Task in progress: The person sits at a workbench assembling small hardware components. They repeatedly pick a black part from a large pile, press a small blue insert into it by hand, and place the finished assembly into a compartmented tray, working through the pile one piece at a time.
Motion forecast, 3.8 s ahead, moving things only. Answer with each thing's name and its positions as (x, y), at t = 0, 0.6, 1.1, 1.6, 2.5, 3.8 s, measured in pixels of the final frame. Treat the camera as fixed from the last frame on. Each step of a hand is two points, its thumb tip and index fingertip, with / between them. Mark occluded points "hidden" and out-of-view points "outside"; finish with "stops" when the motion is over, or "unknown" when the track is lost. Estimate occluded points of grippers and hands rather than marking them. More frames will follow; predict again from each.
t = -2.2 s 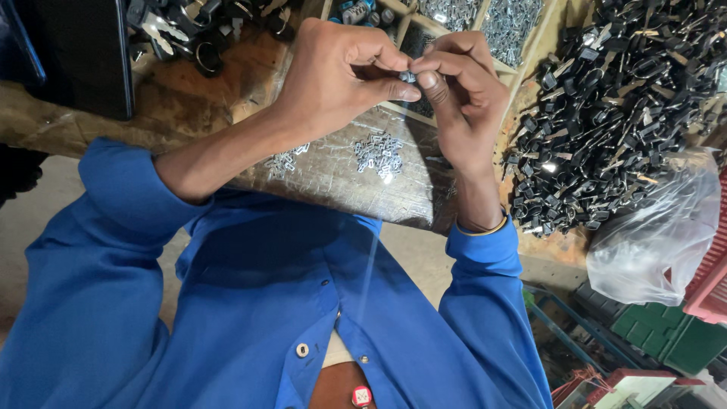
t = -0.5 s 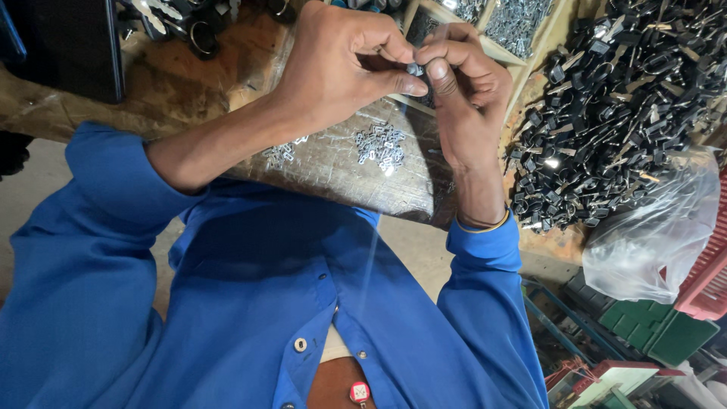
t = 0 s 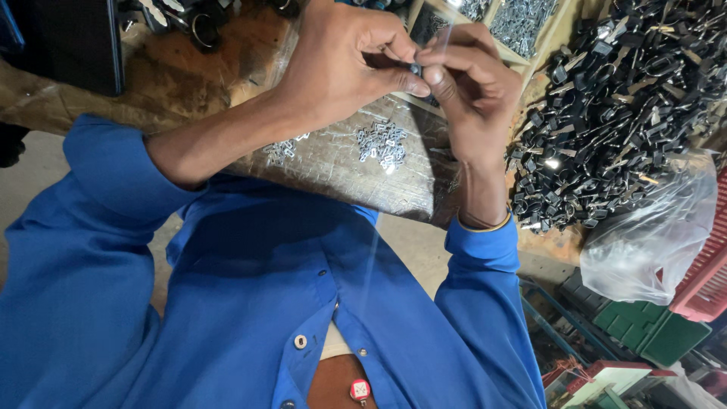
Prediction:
left hand: (425, 82)/(412, 60) (422, 77)/(412, 59) (417, 69)/(418, 49) stops
right hand: (423, 72)/(428, 58) (427, 75)/(434, 65) (434, 64)/(440, 54) (444, 68)/(442, 44) (428, 80)/(430, 57) (436, 66)/(434, 55)

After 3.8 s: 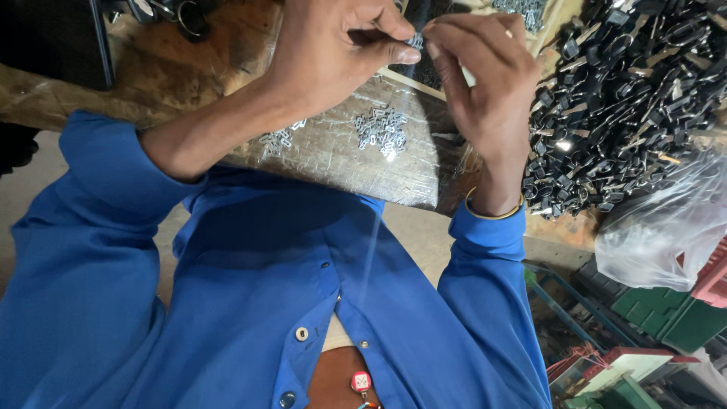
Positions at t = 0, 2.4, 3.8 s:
metal lock cylinder with blue end: (415, 40) (380, 106) (350, 192)
left hand: (412, 52)/(404, 33) (355, 128)/(337, 116) (341, 205)/(340, 189)
right hand: (435, 44)/(432, 31) (368, 196)/(387, 176) (360, 201)/(377, 194)

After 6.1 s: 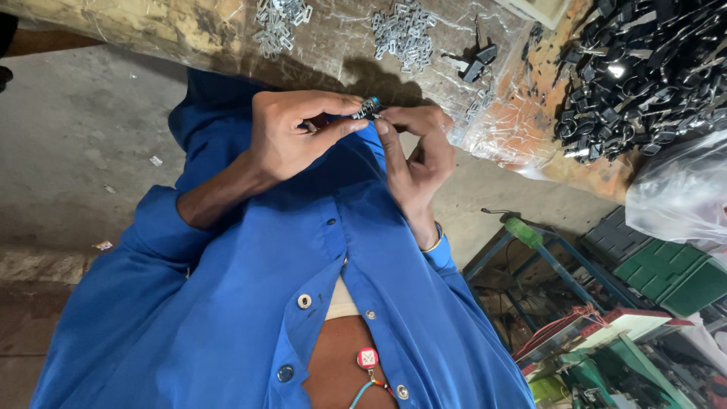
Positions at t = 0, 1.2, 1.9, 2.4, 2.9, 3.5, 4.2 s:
right hand: (380, 121)/(391, 114) (370, 125)/(381, 117) (420, 136)/(440, 119) (419, 144)/(429, 142) (384, 126)/(392, 116) (378, 123)/(402, 107) (412, 139)/(422, 138)

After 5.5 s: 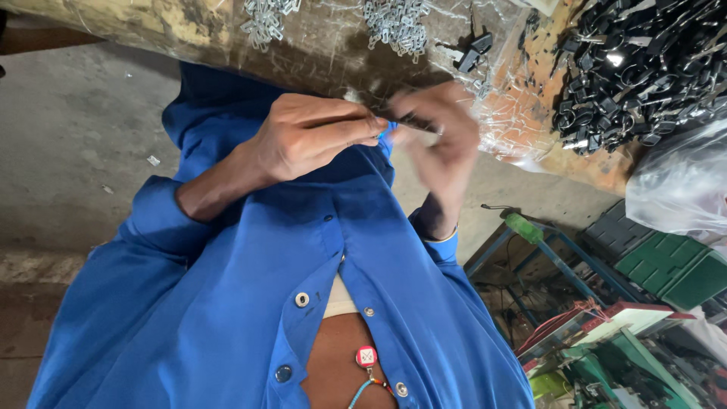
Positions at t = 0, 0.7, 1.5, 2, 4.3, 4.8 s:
metal lock cylinder with blue end: (378, 132) (365, 111) (357, 123) (360, 132) outside hidden
bunch of black-headed keys: (473, 51) (414, 118) (393, 132) (388, 139) hidden hidden
left hand: (367, 141)/(379, 124) (362, 118)/(363, 102) (348, 121)/(328, 107) (355, 135)/(320, 117) outside unknown
right hand: (390, 126)/(407, 101) (406, 128)/(421, 108) (405, 135)/(409, 125) (358, 147)/(372, 118) outside/(636, 2) (557, 45)/(565, 65)

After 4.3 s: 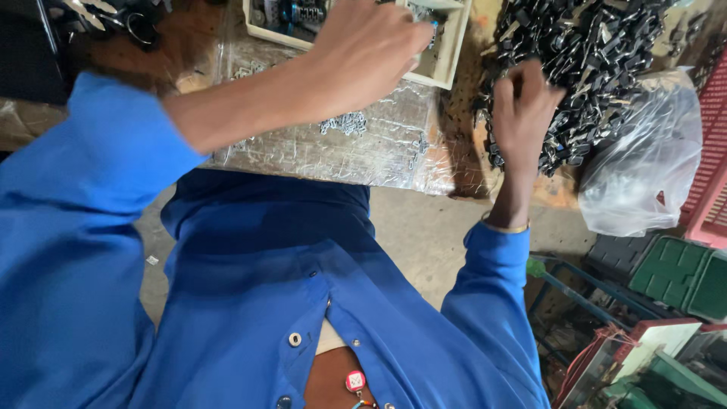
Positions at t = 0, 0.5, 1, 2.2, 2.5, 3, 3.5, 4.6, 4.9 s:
metal lock cylinder with blue end: hidden hidden (374, 10) (376, 24) (368, 24) (370, 29) (373, 28) (373, 34) (373, 37)
bunch of black-headed keys: hidden (452, 116) (414, 117) stops
right hand: (510, 71)/(508, 77) (461, 113)/(473, 125) (410, 102)/(418, 92) (396, 15)/(395, 14) (388, 18)/(386, 13) (387, 19)/(387, 14) (390, 22)/(389, 12) (391, 36)/(387, 27) (383, 40)/(383, 30)

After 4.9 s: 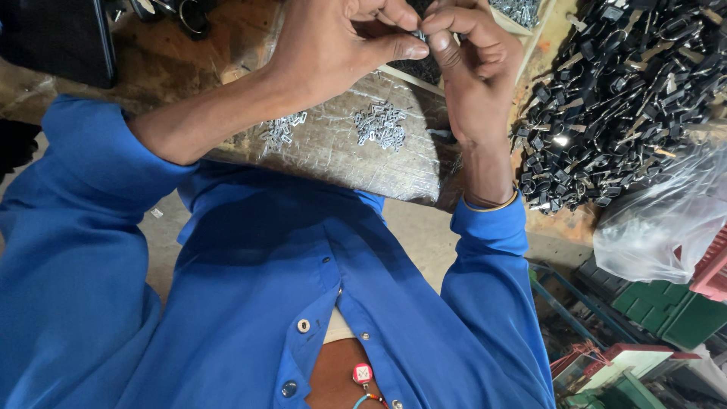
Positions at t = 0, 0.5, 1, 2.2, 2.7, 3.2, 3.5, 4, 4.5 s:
right hand: (427, 39)/(429, 28) (432, 45)/(443, 22) (434, 36)/(443, 27) (458, 36)/(465, 27) (477, 46)/(475, 25) (432, 59)/(446, 33) (447, 35)/(457, 26) (432, 27)/(434, 29) (433, 45)/(438, 19)

